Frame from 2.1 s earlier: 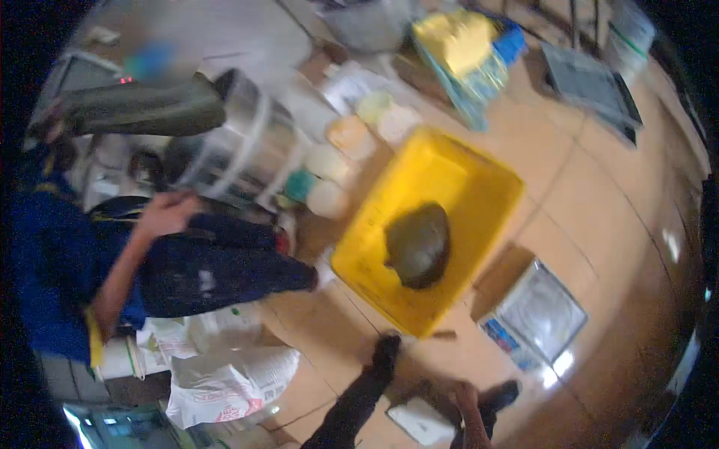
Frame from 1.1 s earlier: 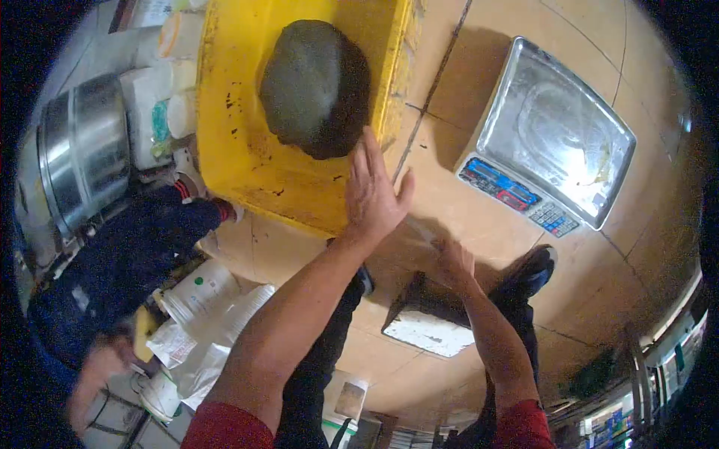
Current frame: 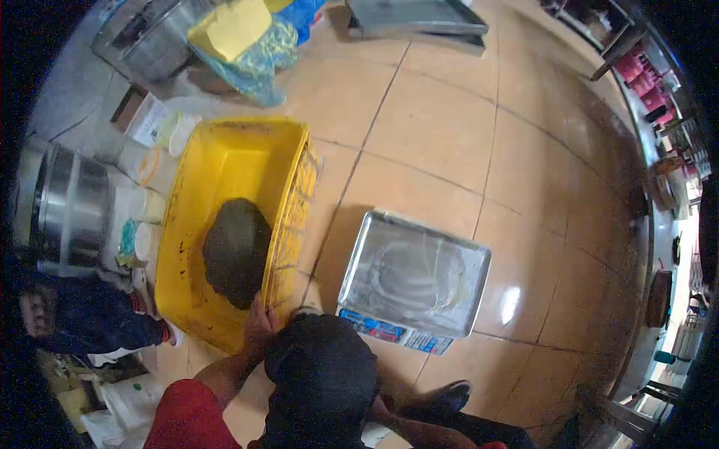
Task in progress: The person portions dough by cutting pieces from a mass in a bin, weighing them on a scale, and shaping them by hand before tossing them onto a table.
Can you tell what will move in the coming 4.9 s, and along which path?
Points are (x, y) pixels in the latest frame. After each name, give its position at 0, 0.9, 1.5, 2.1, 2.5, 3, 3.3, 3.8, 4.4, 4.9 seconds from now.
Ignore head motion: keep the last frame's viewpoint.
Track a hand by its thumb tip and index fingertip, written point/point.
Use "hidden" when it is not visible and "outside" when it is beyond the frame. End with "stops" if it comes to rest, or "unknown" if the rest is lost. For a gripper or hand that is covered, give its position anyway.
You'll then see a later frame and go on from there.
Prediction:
yellow plastic bin: (236, 230) (226, 243) stops
knife with wooden handle: (380, 391) (459, 318) (436, 289) (402, 289) (420, 308) outside outside outside outside (436, 302)
left hand: (270, 309)/(256, 291) (242, 357)/(233, 345) (244, 349)/(237, 338) (242, 386)/(239, 378) outside/(267, 444) outside outside outside outside outside
right hand: (356, 393)/(357, 389) (427, 320)/(429, 324) (408, 299)/(410, 304) (387, 290)/(392, 297) (392, 326)/(395, 328) outside outside outside outside (404, 330)/(408, 319)

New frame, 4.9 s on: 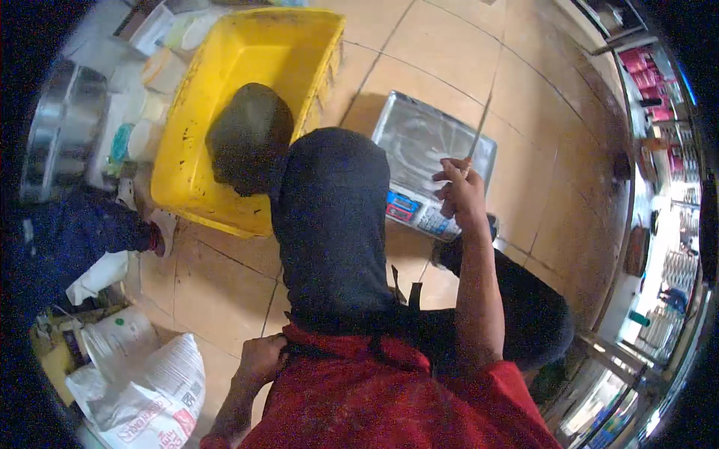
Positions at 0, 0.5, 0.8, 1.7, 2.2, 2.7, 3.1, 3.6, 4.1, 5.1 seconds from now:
yellow plastic bin: (245, 118) (245, 118) (250, 103) (254, 119) (259, 128) (260, 133) (255, 117) (255, 117) (251, 114) (256, 122)
knife with wooden handle: (476, 137) (507, 171) (497, 187) (323, 85) (327, 99) (349, 123) (501, 184) (510, 174) (519, 162) (522, 158)
large dark green dough mass: (249, 137) (249, 137) (249, 137) (246, 140) (254, 143) (256, 151) (253, 140) stops
left hand: (288, 354)/(283, 347) (230, 278)/(226, 265) (300, 136)/(287, 116) (233, 226)/(221, 218) (231, 240)/(219, 235) (221, 236)/(203, 238) (277, 141)/(267, 124) (378, 142)/(361, 132) (347, 61)/(344, 75) (448, 191)/(446, 162)
right hand: (448, 164)/(445, 163) (494, 180)/(495, 185) (484, 196)/(480, 197) (302, 108)/(309, 107) (302, 127)/(307, 124) (338, 129)/(342, 133) (495, 183)/(491, 194) (484, 179)/(475, 188) (503, 163)/(503, 167) (506, 160)/(503, 161)

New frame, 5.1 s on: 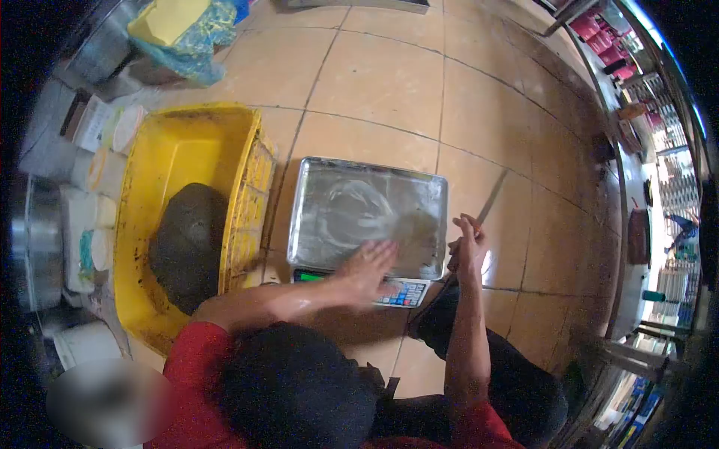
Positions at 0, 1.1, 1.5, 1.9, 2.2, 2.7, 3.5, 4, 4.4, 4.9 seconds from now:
knife with wooden handle: (485, 209) (379, 240) (406, 241) (292, 195) (194, 181) (169, 253) (403, 184) (438, 206) (324, 203) (149, 272)
dark green dough portion: hidden hidden hidden hidden hidden (190, 266) (289, 174) (354, 220) stops
left hand: (398, 275)/(392, 237) (259, 206)/(258, 195) (154, 216)/(155, 215) (192, 233)/(170, 200) (198, 231)/(194, 199) (130, 273)/(140, 259) (298, 189)/(270, 130) (185, 195)/(168, 182) (178, 245)/(160, 239) (146, 273)/(145, 272)
right hand: (464, 220)/(462, 217) (366, 257)/(367, 251) (389, 265)/(392, 255) (315, 220)/(319, 209) (228, 187)/(226, 175) (188, 248)/(183, 242) (419, 218)/(414, 195) (443, 231)/(446, 205) (349, 227)/(352, 214) (178, 282)/(173, 272)

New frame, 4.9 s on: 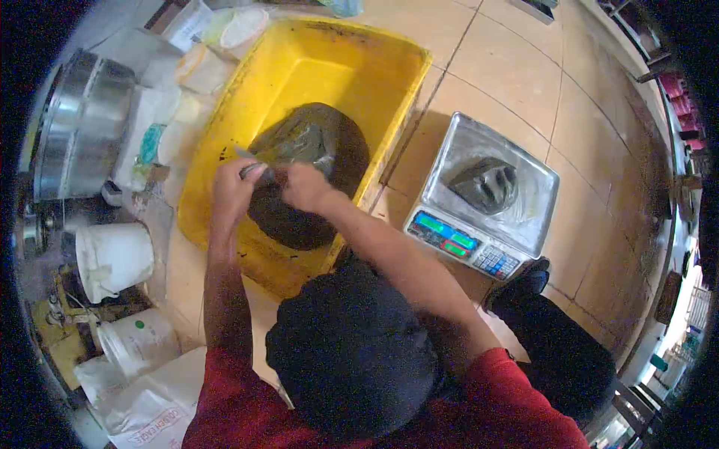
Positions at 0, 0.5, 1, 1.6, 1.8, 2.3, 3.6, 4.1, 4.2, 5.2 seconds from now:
knife with wooden handle: (261, 166) (539, 155) (555, 197) (541, 243) stops
dark green dough portion: (484, 185) (484, 185) (484, 185) (484, 144) (495, 158) (488, 174) (612, 217) (524, 217) (515, 195) (472, 188)
left hand: (259, 165)/(254, 165) (454, 154)/(442, 128) (489, 146)/(491, 114) (487, 130)/(494, 119) (482, 122)/(502, 110) (481, 126)/(489, 143) (672, 175)/(645, 185) (596, 255)/(584, 196) (558, 235)/(555, 192) (493, 155)/(497, 178)
right hand: (294, 187)/(287, 175) (535, 187)/(531, 171) (544, 213)/(546, 207) (494, 205)/(502, 192) (544, 159)/(518, 152) (540, 181)/(512, 163) (682, 211)/(673, 209) (610, 148)/(625, 135) (626, 147)/(621, 131) (482, 171)/(494, 178)

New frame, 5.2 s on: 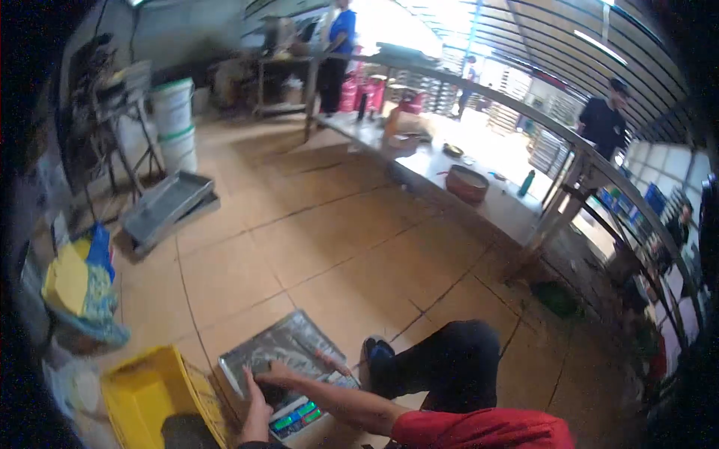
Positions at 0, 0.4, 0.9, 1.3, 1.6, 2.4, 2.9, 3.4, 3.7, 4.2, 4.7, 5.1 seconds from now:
knife with wooden handle: (324, 357) (324, 357) (324, 357) (324, 357) (291, 349) (182, 427) outside (256, 339) (284, 318) (295, 358) (302, 336) (320, 347)
large dark green dough mass: (187, 433) (187, 433) (187, 433) (187, 433) (187, 433) outside outside stops
dark green dough portion: (270, 384) (296, 344) (586, 92) hidden hidden hidden hidden hidden hidden hidden hidden hidden
dark green dough portion: hidden hidden hidden hidden hidden outside (140, 444) (161, 376) (260, 378) (271, 373) (268, 370) (254, 359)
left hand: (242, 367)/(266, 366) (240, 341)/(248, 336) (201, 353)/(212, 348) (174, 421)/(158, 412) outside outside (127, 439)/(124, 428) (172, 367)/(157, 347) (271, 348)/(237, 313) (266, 383)/(246, 369) (285, 368)/(280, 354) (229, 348)/(240, 347)
right hand: (254, 376)/(271, 364) (309, 323)/(295, 322) (468, 118)/(470, 115) (323, 338)/(320, 321) (302, 362)/(300, 354) (188, 419)/(184, 423) outside (277, 353)/(266, 343) (305, 335)/(297, 322) (300, 359)/(290, 350) (315, 349)/(308, 344) (295, 385)/(291, 369)

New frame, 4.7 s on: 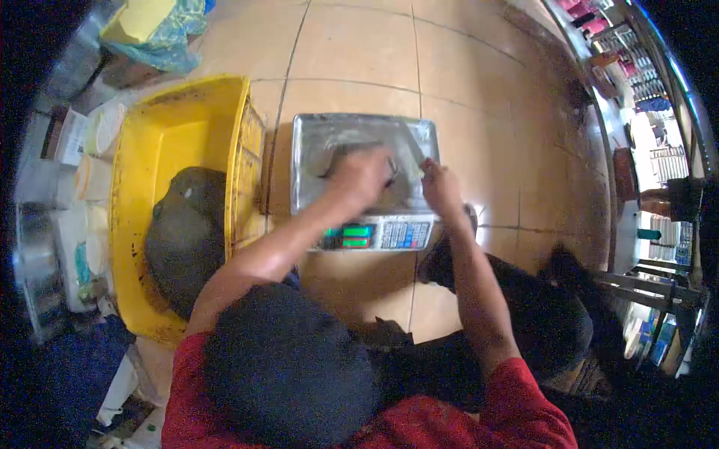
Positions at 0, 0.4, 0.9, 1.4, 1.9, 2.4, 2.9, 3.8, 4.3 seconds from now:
knife with wooden handle: (417, 153) (423, 179) stops
dark green dough portion: (355, 166) (344, 142) (335, 138) (479, 48) (622, 97) (413, 138) (348, 152) (399, 161) hidden
left hand: (382, 178)/(387, 157) (323, 112)/(336, 117) (280, 111)/(304, 101) unknown
right hand: (425, 179)/(422, 168) (369, 202)/(379, 180) (333, 110)/(330, 132) (443, 239)/(583, 1) unknown

